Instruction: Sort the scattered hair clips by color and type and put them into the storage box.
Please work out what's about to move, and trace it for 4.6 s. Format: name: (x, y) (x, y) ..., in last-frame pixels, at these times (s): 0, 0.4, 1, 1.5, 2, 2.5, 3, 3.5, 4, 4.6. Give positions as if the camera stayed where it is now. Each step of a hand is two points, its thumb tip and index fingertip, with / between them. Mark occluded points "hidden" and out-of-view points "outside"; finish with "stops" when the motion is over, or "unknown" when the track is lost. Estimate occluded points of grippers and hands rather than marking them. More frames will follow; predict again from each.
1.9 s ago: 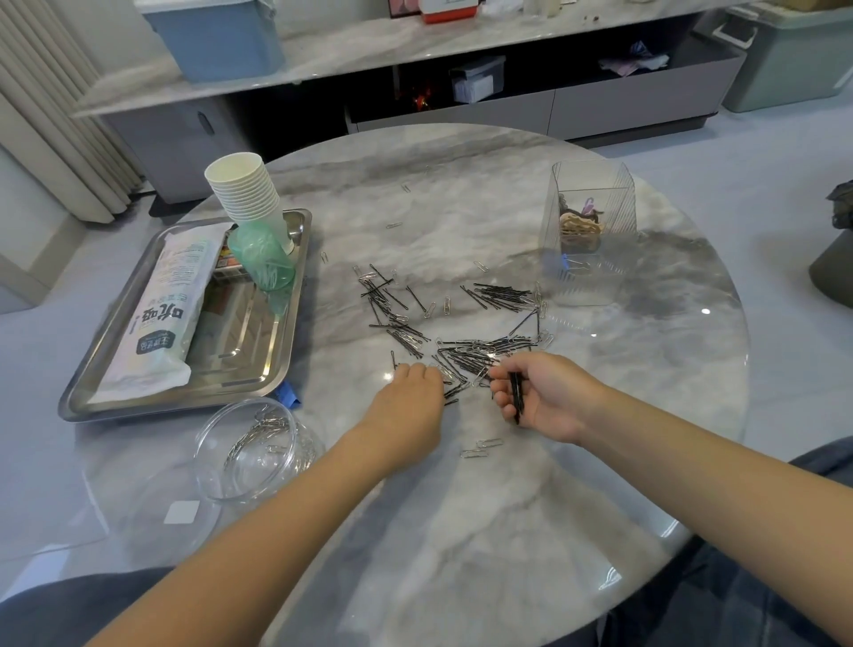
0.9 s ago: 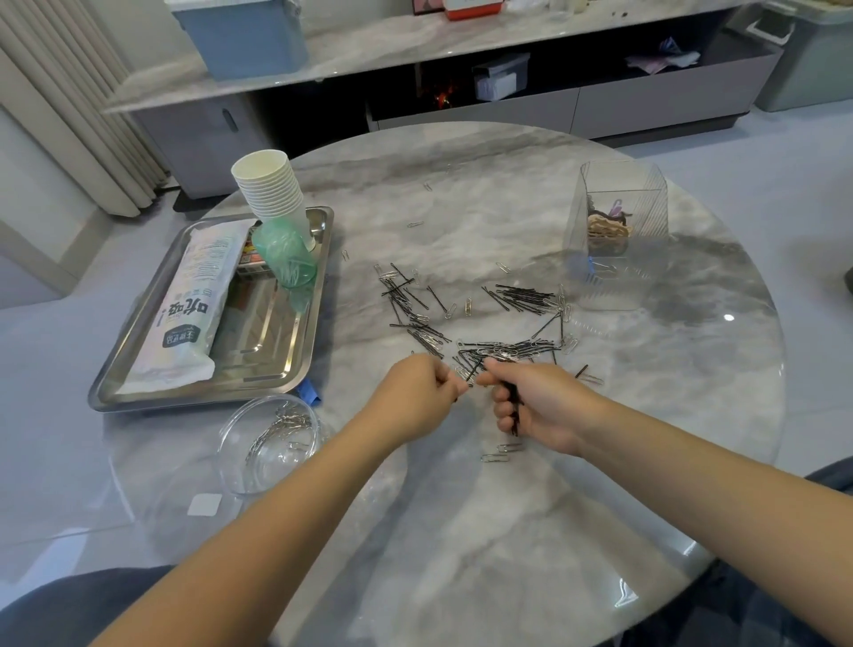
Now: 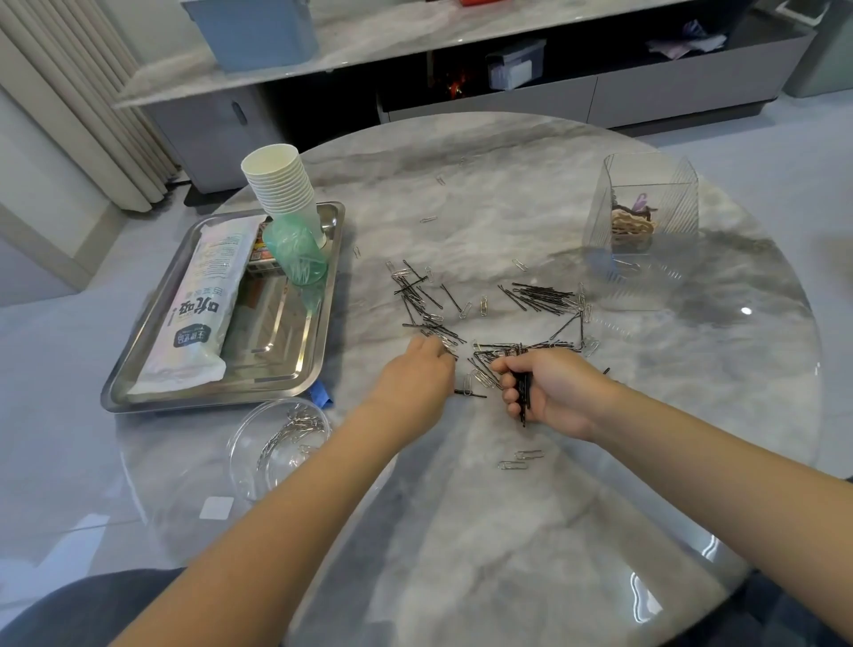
bundle of black bobby pins: (522, 390) (526, 388) (516, 389) (518, 394) (511, 391) (515, 384) (514, 366) (523, 355) (522, 364) (556, 370)
black bobby pin: (469, 395) (469, 395) (469, 395) (468, 403) (472, 373) hidden hidden hidden hidden hidden
black bobby pin: hidden hidden hidden hidden hidden (435, 370) (492, 358) hidden hidden hidden
left hand: (438, 375)/(445, 366) (434, 377)/(446, 367) (459, 351)/(467, 354) (451, 393)/(450, 390) (467, 376)/(461, 382) (413, 372)/(409, 389) (491, 355)/(492, 360) (500, 387)/(489, 365) (519, 406)/(486, 361) (491, 382)/(471, 339)
right hand: (505, 365)/(493, 369) (509, 364)/(498, 366) (480, 354)/(463, 372) (500, 361)/(495, 374) (474, 367)/(461, 366) (500, 344)/(499, 366) (494, 331)/(477, 350) (514, 326)/(513, 327) (496, 330)/(488, 337) (521, 326)/(544, 351)

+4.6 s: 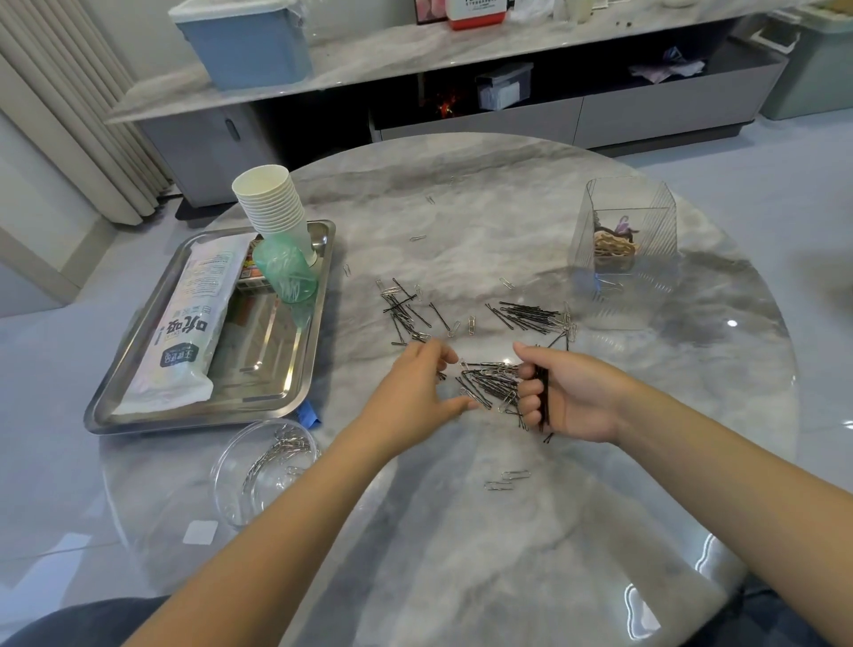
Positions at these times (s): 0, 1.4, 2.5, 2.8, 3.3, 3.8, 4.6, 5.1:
bundle of black bobby pins: (541, 391) (569, 390) (549, 361) (521, 380) (553, 393) (573, 407) (550, 398) (470, 395)
clear round tub of paper clips: (269, 472) (269, 472) (269, 472) (269, 472) (269, 472) (269, 472) (269, 472) (283, 506)
small bunch of black bobby pins: hidden (486, 367) (480, 378) (497, 385) hidden hidden hidden hidden
left hand: (478, 402)/(458, 358) (480, 375)/(485, 389) (478, 380)/(482, 380) (489, 383)/(489, 386) (484, 384)/(481, 392) (488, 422)/(486, 424) (462, 404)/(480, 407) (305, 408)/(327, 406)
right hand: (507, 347)/(529, 372) (538, 373)/(534, 371) (522, 336)/(511, 351) (484, 369)/(478, 382) (531, 366)/(534, 375) (540, 366)/(552, 376) (526, 422)/(527, 425) (444, 418)/(444, 426)

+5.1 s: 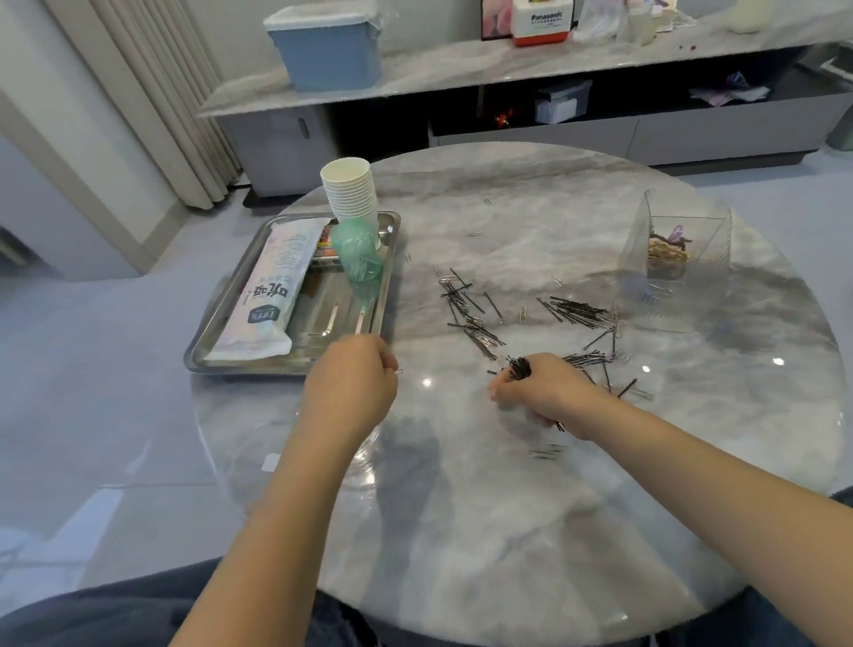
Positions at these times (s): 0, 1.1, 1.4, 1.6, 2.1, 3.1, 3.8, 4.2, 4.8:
bundle of black bobby pins: (521, 370) (524, 349) (516, 350) (516, 352) (511, 355) (534, 363) (677, 339) (680, 338) (639, 355)
clear round tub of paper clips: (349, 447) (440, 381) (451, 376) (453, 378) (454, 381) (473, 407) (461, 449) stops
blue binder clip: hidden hidden hidden hidden (392, 378) (420, 350) (684, 233) (697, 235) (664, 284)
left hand: (378, 362)/(395, 364) (376, 353)/(407, 313) (380, 345)/(413, 321) (374, 364)/(386, 360) (382, 366)/(404, 366) (424, 353)/(429, 346) (680, 227)/(679, 222) (682, 224)/(705, 226) (584, 310)/(579, 312)
right hand: (495, 389)/(495, 394) (495, 360)/(491, 360) (482, 361)/(490, 361) (485, 365)/(490, 358) (479, 369)/(485, 353) (516, 373)/(521, 376) (648, 309)/(666, 306) (658, 305)/(668, 305) (612, 315)/(618, 313)

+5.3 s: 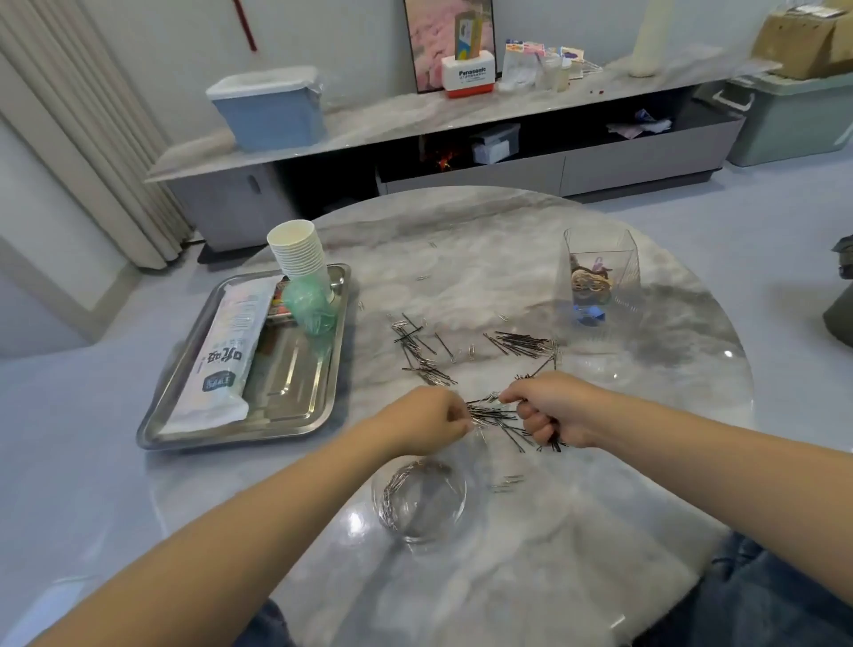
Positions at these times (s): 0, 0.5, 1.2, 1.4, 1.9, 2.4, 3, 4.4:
bundle of black bobby pins: (549, 424) (543, 409) (522, 386) (526, 384) (522, 394) (489, 433) (489, 431) (519, 425)
black bobby pin: hidden hidden hidden hidden hidden (497, 470) (487, 522) hidden
silver paper clips: hidden (492, 394) (492, 383) (499, 381) (474, 430) hidden hidden hidden
left hand: (468, 423)/(466, 429) (457, 413)/(459, 406) (486, 377)/(486, 379) (491, 382)/(495, 379) (463, 426)/(473, 419) (381, 435)/(382, 435) (381, 423)/(380, 430) (452, 402)/(454, 405)
right hand: (504, 399)/(512, 396) (499, 384)/(502, 380) (484, 349)/(473, 360) (491, 350)/(481, 363) (493, 366)/(491, 382) (453, 400)/(462, 414) (457, 400)/(462, 412) (495, 424)/(505, 425)

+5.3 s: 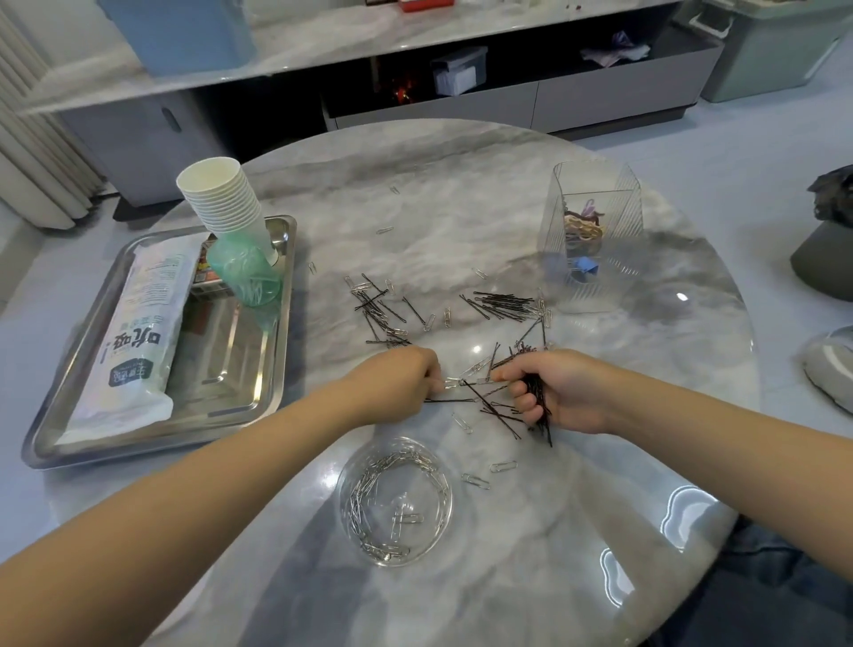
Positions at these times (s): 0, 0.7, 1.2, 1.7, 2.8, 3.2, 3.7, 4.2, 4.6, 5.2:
bundle of black bobby pins: (536, 392) (524, 375) (511, 405) (486, 397) (481, 377) (495, 347) (495, 355) (490, 353) (506, 335) (469, 344)
black bobby pin: hidden hidden (521, 447) (517, 503) stops
silver paper clip: (450, 383) (451, 381) (385, 472) hidden hidden hidden hidden hidden hidden hidden
few black bobby pins: hidden hidden hidden hidden (421, 320) (442, 340) (440, 347) (442, 344) (432, 365) (437, 347)
left hand: (434, 377)/(433, 383) (439, 385)/(438, 387) (386, 469)/(399, 458) (406, 374)/(415, 375) (416, 332)/(413, 338) (444, 341)/(447, 342) (445, 342)/(450, 344) (445, 339)/(450, 342) (450, 349)/(450, 340) (451, 322)/(448, 323)
right hand: (499, 379)/(492, 381) (482, 359)/(478, 372) (473, 381)/(480, 391) (446, 347)/(471, 372) (447, 335)/(434, 343) (458, 316)/(440, 316) (459, 323)/(439, 322) (443, 327)/(437, 337) (476, 311)/(464, 320) (438, 330)/(434, 354)

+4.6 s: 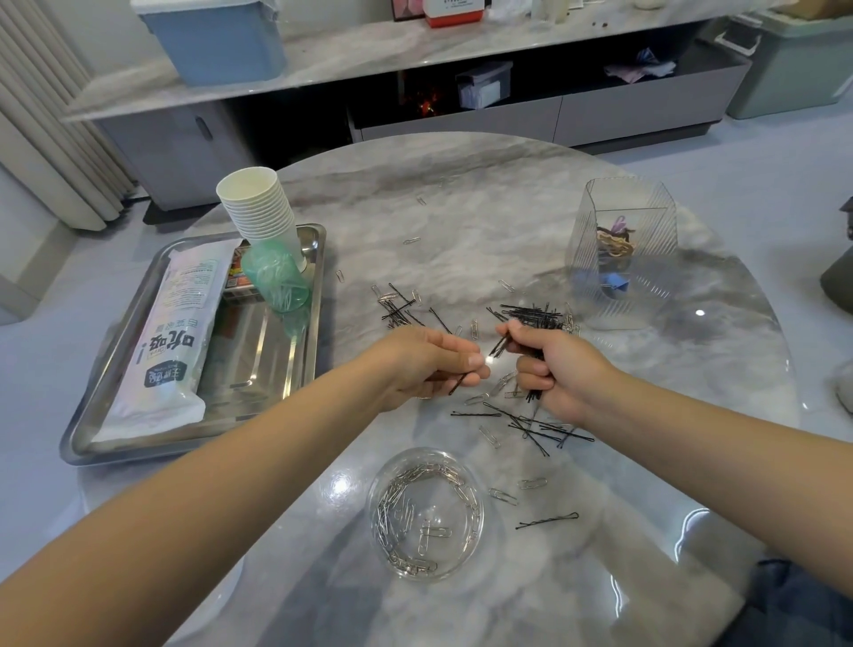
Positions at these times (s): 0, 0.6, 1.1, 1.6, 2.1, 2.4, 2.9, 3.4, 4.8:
bundle of black bobby pins: (537, 350) (502, 358) (517, 386) (525, 384) (533, 381) (553, 365) (649, 270) (613, 284) (620, 303)
few black bobby pins: (462, 378) (469, 359) hidden hidden hidden hidden hidden hidden hidden
left hand: (481, 362)/(482, 353) (482, 335)/(480, 336) (478, 322)/(498, 317) (536, 415)/(517, 318) (534, 436)/(532, 302) (552, 423)/(546, 288) (630, 314)/(604, 225) (603, 278)/(597, 216) (559, 297)/(562, 263)
right hand: (507, 325)/(496, 333) (470, 343)/(466, 367) (473, 345)/(494, 364) (485, 339)/(490, 352) (492, 355)/(500, 339) (513, 321)/(524, 326) (601, 264)/(611, 274) (616, 285)/(621, 287) (663, 271)/(619, 273)

